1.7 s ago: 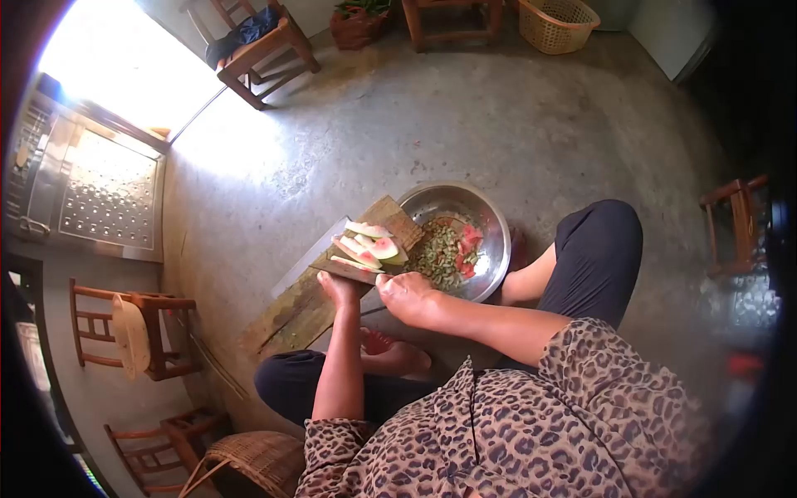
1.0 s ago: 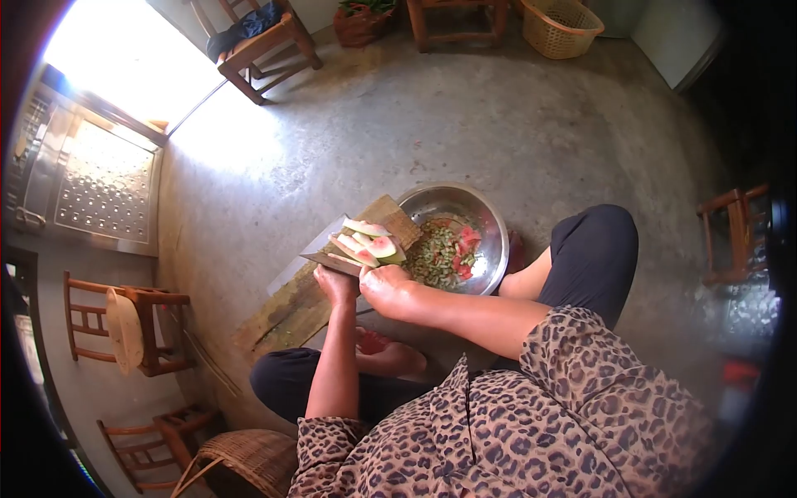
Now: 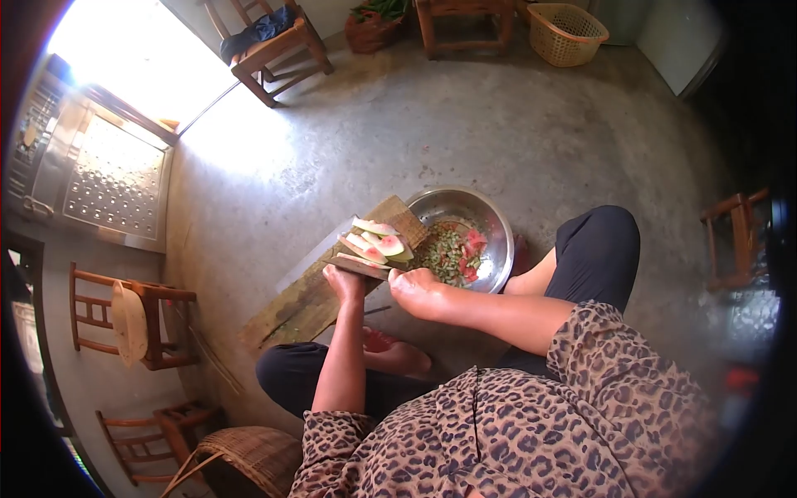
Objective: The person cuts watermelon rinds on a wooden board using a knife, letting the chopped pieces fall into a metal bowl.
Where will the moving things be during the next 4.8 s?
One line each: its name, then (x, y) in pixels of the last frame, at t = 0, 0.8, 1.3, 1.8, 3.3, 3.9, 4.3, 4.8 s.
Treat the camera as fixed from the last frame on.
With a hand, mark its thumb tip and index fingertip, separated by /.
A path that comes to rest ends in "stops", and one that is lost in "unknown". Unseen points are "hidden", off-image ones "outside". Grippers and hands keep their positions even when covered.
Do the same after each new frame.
metal cleaver: (361, 268) (380, 247) (355, 268) (357, 271) (354, 267) (350, 264) (342, 260) (344, 260)
left hand: (357, 261)/(350, 261) (349, 265)/(333, 258) (341, 260)/(337, 260) (337, 259)/(344, 261) (338, 259)/(341, 257) (338, 258)/(341, 257) (351, 256)/(344, 258) (357, 255)/(346, 255)
right hand: (404, 290)/(400, 276) (414, 261)/(416, 259) (410, 294)/(408, 287) (407, 298)/(405, 288) (402, 291)/(399, 283) (391, 287)/(389, 278) (381, 284)/(380, 270) (388, 286)/(384, 267)

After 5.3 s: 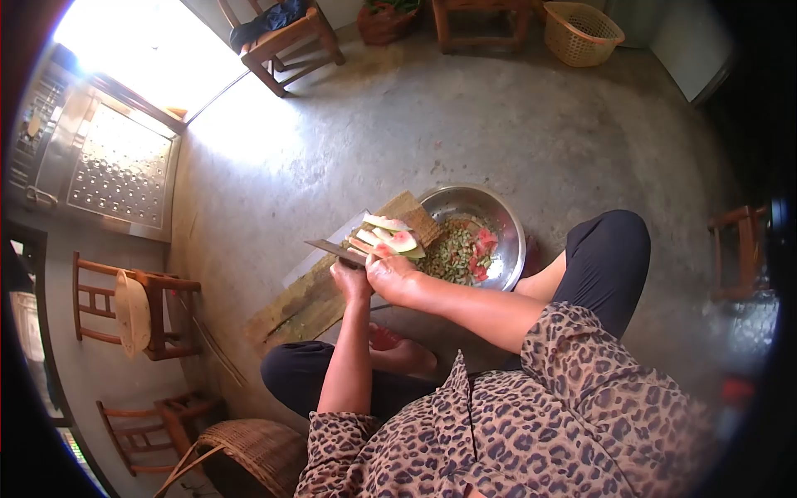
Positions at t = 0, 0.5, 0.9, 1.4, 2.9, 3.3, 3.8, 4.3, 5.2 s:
metal cleaver: (339, 253) (382, 246) (373, 254) (361, 257) (366, 272) (365, 271) (362, 268) (353, 263) (341, 256)
left hand: (361, 253)/(354, 256) (362, 261)/(347, 254) (360, 262)/(344, 253) (362, 260)/(346, 254) (339, 254)/(351, 249) (339, 254)/(350, 251) (336, 254)/(350, 247) (349, 252)/(354, 252) (362, 255)/(348, 255)
right hand: (382, 278)/(378, 257) (409, 258)/(401, 237) (408, 268)/(414, 265) (397, 279)/(400, 276) (410, 299)/(410, 292) (409, 298)/(408, 291) (405, 295)/(405, 288) (394, 291)/(394, 281) (377, 283)/(374, 264)

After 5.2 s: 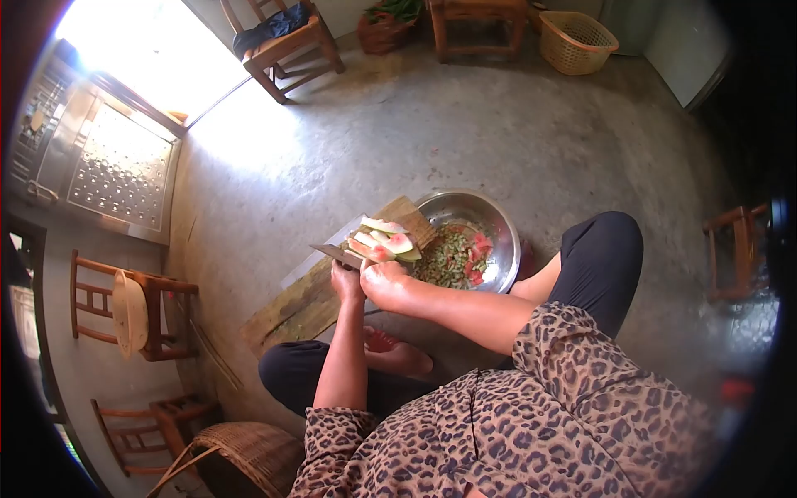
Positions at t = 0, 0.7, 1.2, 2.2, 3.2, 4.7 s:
metal cleaver: (339, 255) (367, 254) (361, 268) (357, 265) (337, 254) (361, 251)
right hand: (374, 282)/(371, 264) (405, 280)/(403, 267) (406, 298)/(404, 286) (399, 291)/(397, 280) (371, 275)/(364, 257) (397, 275)/(396, 263)

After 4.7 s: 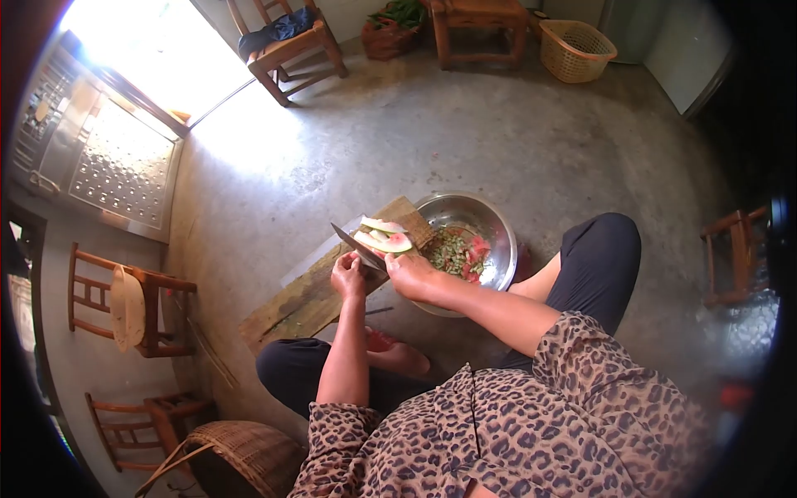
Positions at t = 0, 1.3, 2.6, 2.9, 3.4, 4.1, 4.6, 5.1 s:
metal cleaver: (361, 248) (355, 258) (352, 248) (361, 244) (396, 204) (399, 213) (394, 212) (400, 207)
left hand: (357, 257)/(354, 254) (355, 255)/(354, 259) (352, 260)/(351, 257) (354, 257)/(351, 252) (380, 253)/(373, 237) (391, 269)/(391, 249) (411, 268)/(406, 225) (400, 275)/(404, 248)
right hand: (396, 272)/(395, 261) (391, 293)/(392, 277) (385, 271)/(386, 259) (393, 268)/(392, 253) (424, 233)/(430, 224) (431, 242)/(432, 235) stops

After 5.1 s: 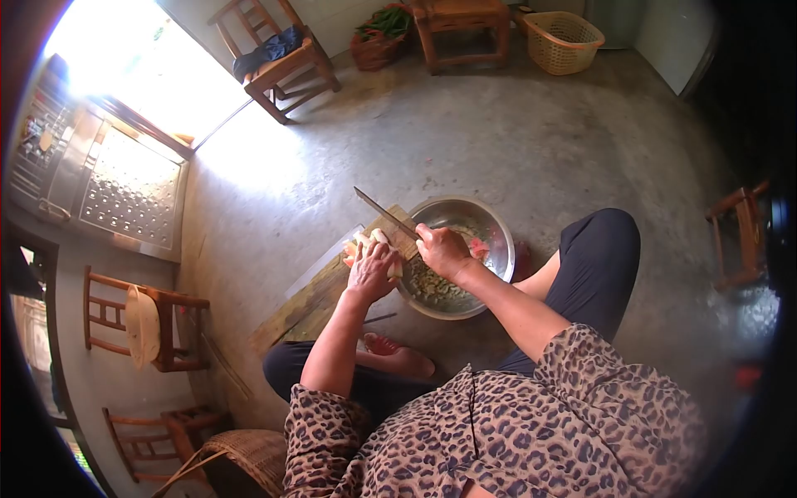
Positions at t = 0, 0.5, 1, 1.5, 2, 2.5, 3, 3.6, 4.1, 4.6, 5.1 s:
metal cleaver: (389, 215) (387, 213) (385, 213) (387, 215) (381, 231) (388, 235) (390, 234) (386, 253) (387, 251) (392, 241) (390, 255)
pile of watermelon rind slices: (372, 253) (368, 251) (366, 250) (356, 259) (320, 287) stops
small pale rind piece: hidden hidden hidden hidden (359, 249) (360, 248) (389, 252) (393, 252) stops
left hand: (396, 280)/(398, 254) (391, 253)/(346, 242) (391, 251)/(353, 235) (380, 260)/(356, 234) (344, 292)/(324, 261) (360, 254)/(359, 244) (389, 256)/(384, 252) stops
right hand: (421, 241)/(421, 234) (418, 238)/(416, 231) (416, 239)/(413, 230) (416, 241)/(417, 233) (410, 253)/(413, 249) (418, 259)/(418, 252) (425, 267)/(423, 256) (426, 279)/(425, 272) (422, 277)/(424, 271) (426, 271)/(427, 261) (427, 287)/(424, 271)

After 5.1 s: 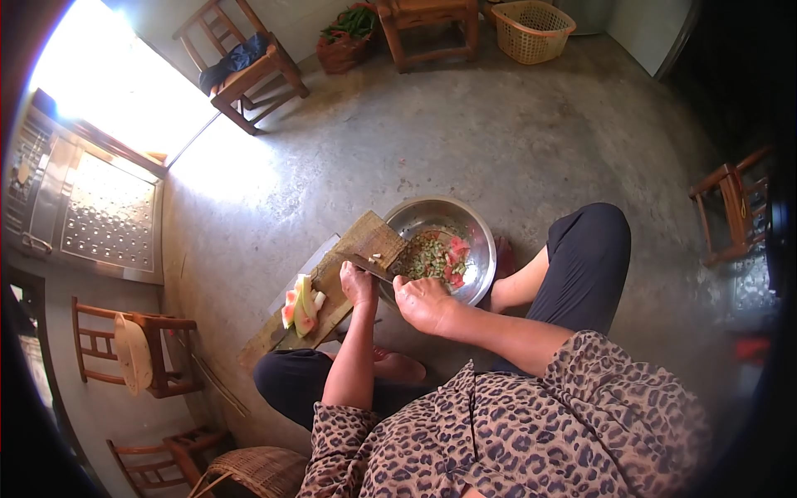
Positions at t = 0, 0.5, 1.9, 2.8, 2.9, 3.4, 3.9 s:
metal cleaver: (367, 266) (365, 251) (415, 227) (413, 217) (410, 220) (400, 235) (404, 234)
left hand: (369, 260)/(363, 264) (367, 263)/(364, 265) (384, 248)/(387, 247) (363, 261)/(365, 256) (331, 271)/(329, 263) (316, 296)/(298, 285) (314, 295)/(306, 288)
right hand: (408, 296)/(403, 279) (400, 281)/(400, 271) (431, 261)/(439, 262) (433, 250)/(441, 247) (430, 251)/(438, 249) (420, 266)/(429, 260) (423, 265)/(434, 262)

